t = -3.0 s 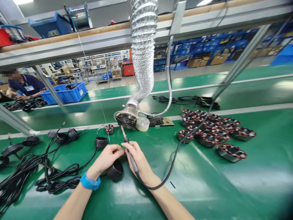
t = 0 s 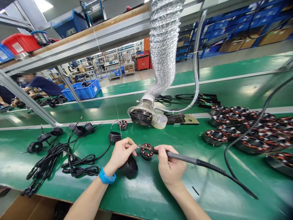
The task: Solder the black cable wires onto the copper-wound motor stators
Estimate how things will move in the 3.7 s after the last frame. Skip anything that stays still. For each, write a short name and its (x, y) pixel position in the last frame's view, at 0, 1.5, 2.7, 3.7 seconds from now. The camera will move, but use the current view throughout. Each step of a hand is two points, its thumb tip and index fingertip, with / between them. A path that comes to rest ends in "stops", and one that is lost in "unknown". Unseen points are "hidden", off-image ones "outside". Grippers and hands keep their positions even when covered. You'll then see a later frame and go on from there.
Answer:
grey soldering iron: (176, 156) (179, 157) (144, 154) (150, 153)
black cable wire end with round black cap: (130, 164) (130, 166) (129, 170) (131, 169)
left hand: (138, 144)/(136, 148) (137, 150)/(137, 148) (136, 156)/(132, 156) (136, 149)/(136, 146)
right hand: (162, 147)/(156, 150) (163, 147)/(157, 148) (137, 150)/(133, 141) (145, 147)/(140, 141)

